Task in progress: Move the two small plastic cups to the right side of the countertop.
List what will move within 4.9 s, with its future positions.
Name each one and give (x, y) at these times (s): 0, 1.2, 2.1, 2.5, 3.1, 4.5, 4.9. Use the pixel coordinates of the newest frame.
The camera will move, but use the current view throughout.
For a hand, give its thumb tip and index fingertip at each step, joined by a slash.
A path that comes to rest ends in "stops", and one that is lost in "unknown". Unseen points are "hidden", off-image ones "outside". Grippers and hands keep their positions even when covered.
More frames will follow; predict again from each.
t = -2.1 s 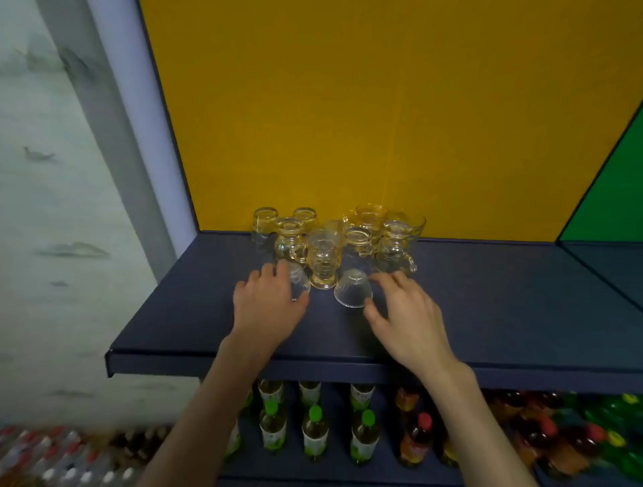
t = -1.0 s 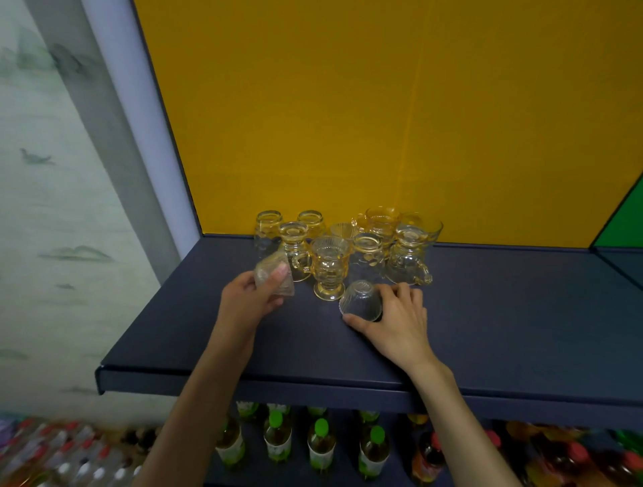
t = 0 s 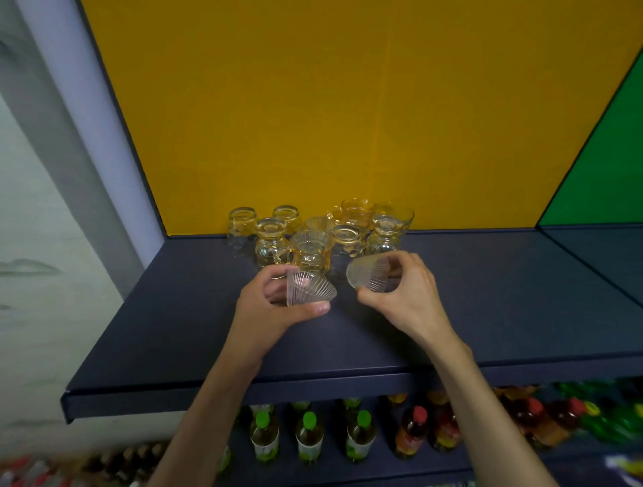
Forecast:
small ribbed plastic cup: (309, 288) outside outside outside outside outside outside
small ribbed plastic cup: (370, 273) outside outside outside outside outside outside
left hand: (323, 311)/(301, 273) outside outside outside outside outside outside
right hand: (355, 292)/(377, 262) outside outside outside outside outside outside

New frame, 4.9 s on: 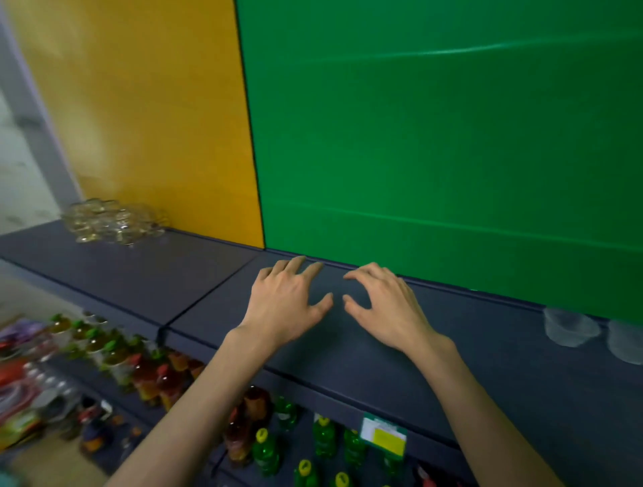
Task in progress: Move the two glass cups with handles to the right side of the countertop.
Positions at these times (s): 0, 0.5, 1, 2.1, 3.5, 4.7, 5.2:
amber footed glass cup with handle: (84, 225) (84, 225) (84, 225) (84, 225) (63, 217) (66, 216) (80, 226)
amber footed glass cup with handle: (125, 228) (125, 228) (125, 228) (125, 228) (127, 227) (108, 223) (96, 234)
left hand: (332, 292)/(320, 257) (134, 289)/(136, 257) (64, 265)/(67, 239) (70, 218)/(71, 202) (59, 218)/(60, 210) (58, 218)/(65, 210) (69, 227)/(82, 220)
right hand: (343, 293)/(344, 272) (153, 285)/(164, 268) (86, 254)/(97, 240) (97, 225)/(112, 216) (113, 233)/(137, 233) (98, 223)/(124, 209) (83, 228)/(117, 218)

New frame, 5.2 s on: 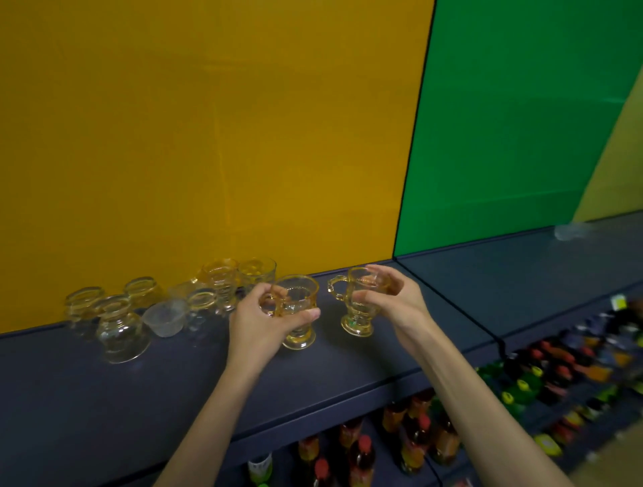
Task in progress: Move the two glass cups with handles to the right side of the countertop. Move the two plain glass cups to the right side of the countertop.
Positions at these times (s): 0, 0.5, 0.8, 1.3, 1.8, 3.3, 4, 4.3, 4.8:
amber footed glass cup with handle: (297, 310) (454, 299) (545, 289) (582, 256) (551, 229) (520, 239) stops
amber footed glass cup with handle: (363, 300) (516, 302) (609, 299) (622, 269) (586, 232) (541, 233) stops
left hand: (318, 312)/(289, 300) (482, 303)/(445, 288) (577, 291)/(534, 279) (611, 254)/(565, 247) (570, 227)/(541, 219) (548, 228)/(526, 205) (529, 256)/(500, 243) (509, 306)/(473, 290) (437, 381)/(381, 366)
right hand: (352, 298)/(363, 270) (505, 302)/(510, 275) (598, 297)/(603, 273) (613, 268)/(619, 249) (579, 231)/(584, 216) (555, 222)/(542, 206) (530, 251)/(511, 239) (502, 292)/(481, 280) (429, 343)/(405, 325)

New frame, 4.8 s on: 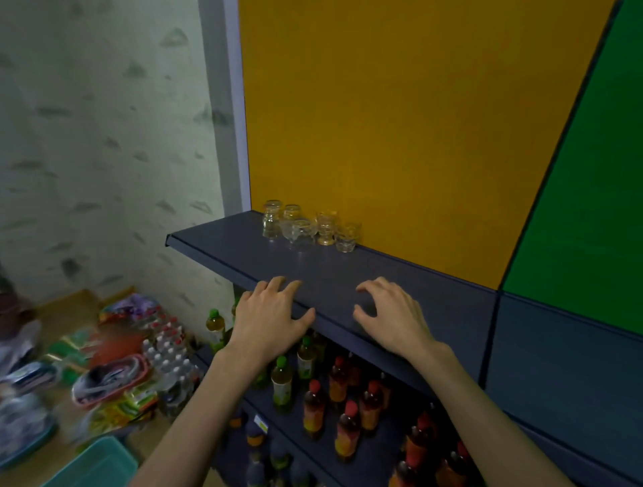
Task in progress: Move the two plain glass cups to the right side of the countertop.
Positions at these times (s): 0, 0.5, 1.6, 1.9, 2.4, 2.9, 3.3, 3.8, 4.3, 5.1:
plain clear glass tumbler: (302, 235) (302, 235) (300, 246) (294, 230) (290, 219) (293, 222) (309, 226) (351, 249) (457, 324) (631, 349)
plain clear glass tumbler: (347, 238) (347, 238) (347, 238) (347, 238) (349, 237) (352, 242) (362, 247) (416, 291) (555, 403) outside
left hand: (315, 305)/(300, 275) (282, 253)/(278, 234) (302, 252)/(313, 231) (302, 246)/(306, 227) (293, 226)/(296, 209) (293, 231)/(299, 210) (310, 232)/(317, 214) (354, 258)/(362, 232) (471, 347)/(468, 298) outside/(625, 319)
right hand: (354, 301)/(356, 284) (322, 262)/(330, 253) (334, 240)/(358, 231) (333, 240)/(358, 233) (327, 234)/(364, 230) (328, 236)/(356, 233) (333, 236)/(361, 232) (374, 269)/(414, 269) (488, 366)/(562, 374) outside

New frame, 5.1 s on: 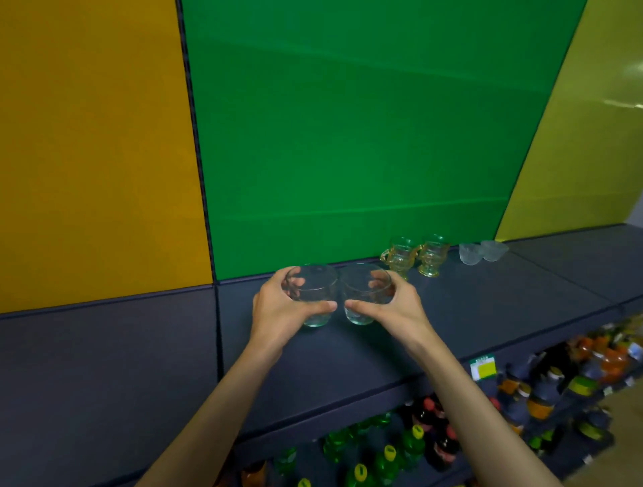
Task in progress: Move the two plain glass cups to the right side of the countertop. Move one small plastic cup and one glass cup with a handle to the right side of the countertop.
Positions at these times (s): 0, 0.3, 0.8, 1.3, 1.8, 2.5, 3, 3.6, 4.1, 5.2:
plain clear glass tumbler: (312, 295) (306, 277) (294, 276) stops
plain clear glass tumbler: (364, 294) (353, 271) (342, 270) stops
left hand: (336, 303)/(302, 272) (330, 280)/(292, 254) (321, 279)/(279, 258) (323, 284)/(278, 254) (303, 283)/(275, 258) outside outside outside outside outside
right hand: (348, 303)/(368, 279) (340, 277)/(359, 258) (333, 279)/(348, 257) (339, 279)/(352, 242) (310, 276)/(302, 257) (29, 381)/(27, 349) outside outside outside outside

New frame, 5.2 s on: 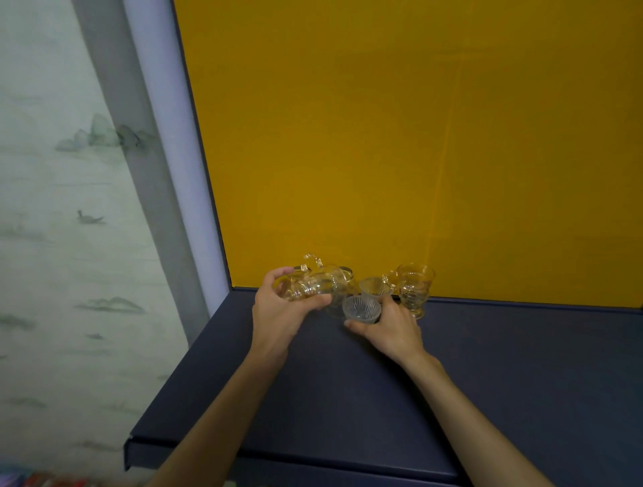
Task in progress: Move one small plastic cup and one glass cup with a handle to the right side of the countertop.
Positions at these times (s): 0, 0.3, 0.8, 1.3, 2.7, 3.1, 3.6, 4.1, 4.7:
amber footed glass cup with handle: (309, 284) (303, 283) (310, 289) (322, 294) outside outside outside outside outside
small ribbed plastic cup: (362, 309) (362, 311) (366, 316) (385, 325) outside hidden outside outside outside
left hand: (330, 298)/(297, 270) (308, 282)/(304, 281) (332, 304)/(297, 270) (340, 292)/(303, 266) outside outside outside outside outside
right hand: (345, 319)/(374, 298) (345, 321)/(374, 300) (349, 330)/(375, 303) (367, 339)/(393, 317) outside unknown

